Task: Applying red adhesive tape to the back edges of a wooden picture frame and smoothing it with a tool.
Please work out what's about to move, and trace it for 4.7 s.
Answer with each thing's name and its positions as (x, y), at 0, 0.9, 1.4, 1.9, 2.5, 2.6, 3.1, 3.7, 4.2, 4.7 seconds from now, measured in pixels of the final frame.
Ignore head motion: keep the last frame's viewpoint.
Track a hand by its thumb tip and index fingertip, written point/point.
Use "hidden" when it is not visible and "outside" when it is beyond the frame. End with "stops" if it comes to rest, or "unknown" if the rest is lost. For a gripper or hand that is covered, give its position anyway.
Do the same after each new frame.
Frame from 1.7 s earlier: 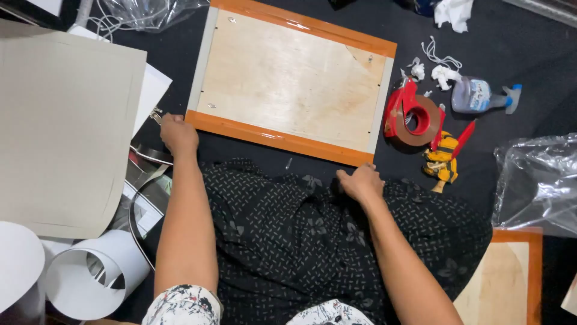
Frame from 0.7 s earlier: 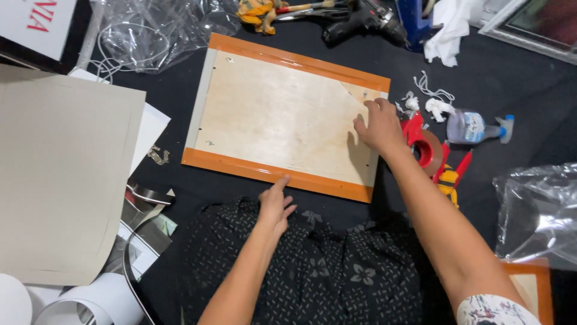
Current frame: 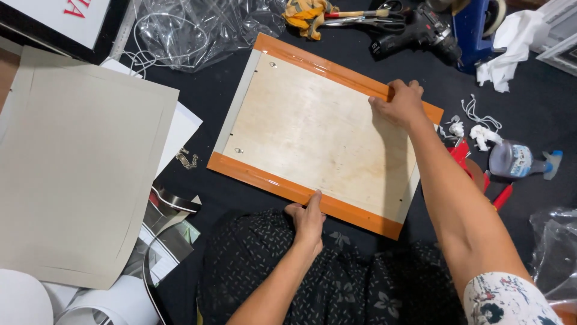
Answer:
wooden picture frame with orange taped edges: (325, 135) (324, 170) (305, 149) (307, 142) (310, 138) (310, 136) (302, 159) (301, 151) (308, 138) (299, 138)
red tape dispenser with brown tape roll: (468, 163) (468, 163) (468, 163) (468, 163) (468, 163) (468, 163) (468, 163) (468, 163) (468, 163) (448, 168)
left hand: (320, 191)/(300, 201) (264, 169)/(246, 159) (255, 162)/(233, 156) (259, 157)/(241, 148) (263, 154)/(244, 142) (260, 153)/(241, 145) (262, 197)/(230, 190) (259, 204)/(235, 193) (263, 182)/(231, 172) (357, 272)/(351, 255)
right hand: (373, 99)/(391, 86) (402, 193)/(422, 184) (382, 162)/(401, 151) (383, 158)/(401, 148) (382, 154)/(400, 145) (383, 155)/(401, 144) (390, 167)/(398, 157) (371, 172)/(383, 159) (387, 164)/(401, 151) (434, 172)/(455, 166)

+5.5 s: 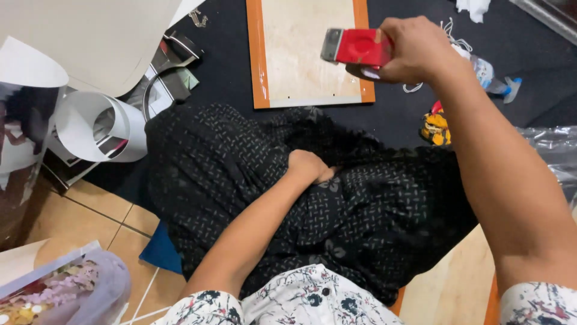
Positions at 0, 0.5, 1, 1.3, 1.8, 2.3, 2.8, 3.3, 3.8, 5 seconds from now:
red tape dispenser with brown tape roll: (362, 50) (363, 45) (345, 73) (331, 82) (323, 80) (329, 64) (322, 76) (319, 84) stops
left hand: (332, 166)/(317, 167) (314, 167)/(318, 165) (297, 55)/(295, 66) (296, 63)/(296, 70) (284, 76)/(283, 80) (246, 75)/(246, 77) (250, 88)/(239, 80) (251, 95)/(238, 88) (254, 100)/(237, 94) (249, 100)/(240, 93)
right hand: (363, 70)/(389, 44) (364, 76)/(374, 45) (357, 94)/(348, 64) (348, 97)/(332, 70) (341, 96)/(322, 62) (349, 77)/(327, 48) (341, 85)/(319, 67) (336, 94)/(314, 82) (334, 93)/(313, 82) (330, 94)/(311, 82)

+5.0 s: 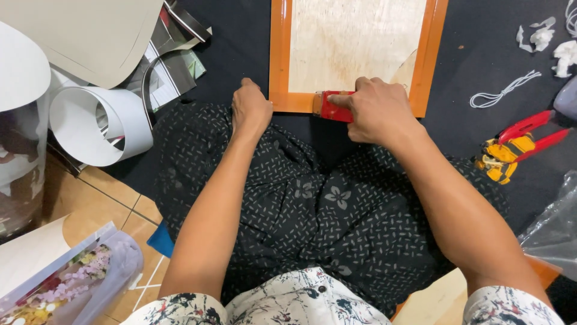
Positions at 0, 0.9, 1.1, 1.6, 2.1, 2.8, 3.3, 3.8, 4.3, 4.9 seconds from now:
wooden picture frame with orange taped edges: (354, 43) (354, 43) (354, 43) (354, 43) (354, 43) (354, 43) (354, 43) (354, 43) (354, 43) (350, 29)
red tape dispenser with brown tape roll: (343, 107) (342, 108) (342, 108) (341, 108) (342, 107) (338, 108) (339, 108) (341, 107) (341, 110) (355, 103)
left hand: (264, 103)/(255, 93) (264, 105)/(252, 91) (265, 106)/(249, 90) (265, 104)/(248, 87) (271, 102)/(246, 91) (320, 138)/(279, 98) (309, 137)/(277, 136) (306, 129)/(262, 95) (319, 146)/(300, 94) (329, 147)/(305, 97)
right hand: (358, 123)/(338, 99) (355, 124)/(335, 102) (356, 124)/(336, 102) (356, 124)/(336, 101) (357, 124)/(337, 102) (353, 122)/(333, 101) (355, 123)/(335, 102) (358, 124)/(338, 102) (347, 129)/(335, 102) (421, 67)/(436, 81)

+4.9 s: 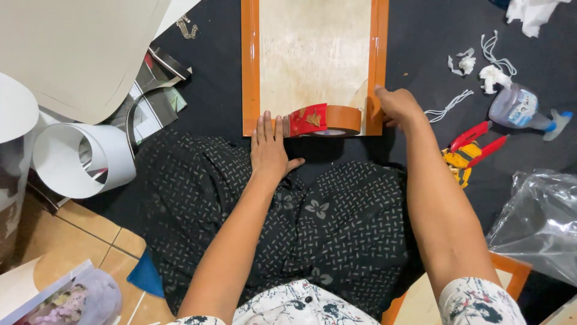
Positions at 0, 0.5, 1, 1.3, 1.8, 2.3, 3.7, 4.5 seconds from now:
wooden picture frame with orange taped edges: (314, 56) (320, 68) stops
red tape dispenser with brown tape roll: (323, 120) (308, 129) (365, 134) (436, 134) (430, 135) stops
left hand: (302, 161)/(277, 116) (306, 170)/(280, 121) (305, 173)/(279, 122) (306, 174)/(277, 121) (304, 177)/(281, 122) (303, 179)/(283, 123) (305, 179)/(284, 124) (323, 166)/(284, 124)
right hand: (377, 87)/(391, 99) (321, 141)/(305, 114) (388, 149)/(359, 127) (465, 146)/(431, 125) (453, 151)/(426, 128) (452, 152)/(424, 130) (448, 150)/(423, 130) (446, 150)/(423, 130)

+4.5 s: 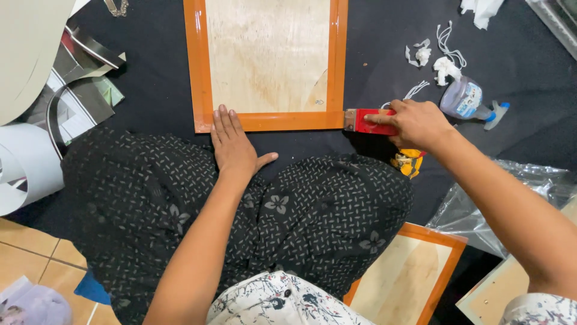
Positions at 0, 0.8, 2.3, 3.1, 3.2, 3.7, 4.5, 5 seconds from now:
red tape dispenser with brown tape roll: (377, 122) (381, 122) (394, 125) stops
red utility knife with exposed blade: hidden hidden (450, 148) (434, 185) (459, 191) (391, 122) (368, 123) (366, 126)
left hand: (275, 156)/(232, 111) (345, 167)/(342, 114) (349, 176)/(356, 121) (354, 177)/(354, 120) (356, 176)/(356, 121) (356, 174)/(358, 120) (352, 166)/(360, 116) (361, 176)/(360, 119)
right hand: (393, 137)/(372, 117) (399, 139)/(379, 119) (470, 153)/(456, 151) (425, 192)/(433, 189) (460, 202)/(464, 193) (398, 121)/(395, 136) (369, 137)/(371, 120) (364, 137)/(366, 122)

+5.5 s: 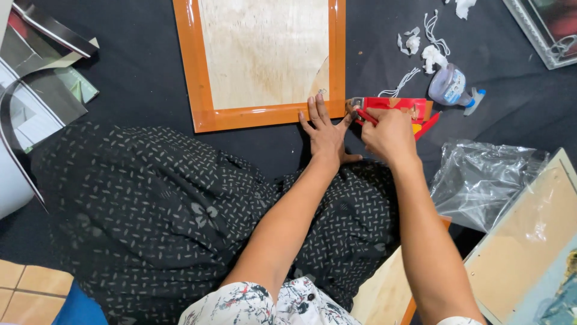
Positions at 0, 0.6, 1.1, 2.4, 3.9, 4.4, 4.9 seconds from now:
red utility knife with exposed blade: (365, 116) (373, 92) (403, 58) stops
yellow and black striped cloth: (416, 131) (416, 131) (416, 131) (416, 131) (408, 143) (514, 139) (282, 126)
left hand: (359, 158)/(355, 106) (361, 157)/(359, 105) (359, 158)/(362, 110) (243, 134)/(229, 80) (218, 57)/(216, 82) (219, 55)/(201, 39) (270, 98)/(271, 96)
right hand: (366, 125)/(363, 112) (385, 97)/(391, 103) (398, 129)/(394, 92) (255, 130)/(267, 93) (402, 136)/(414, 115) (512, 140)/(518, 137) (279, 116)/(287, 113)

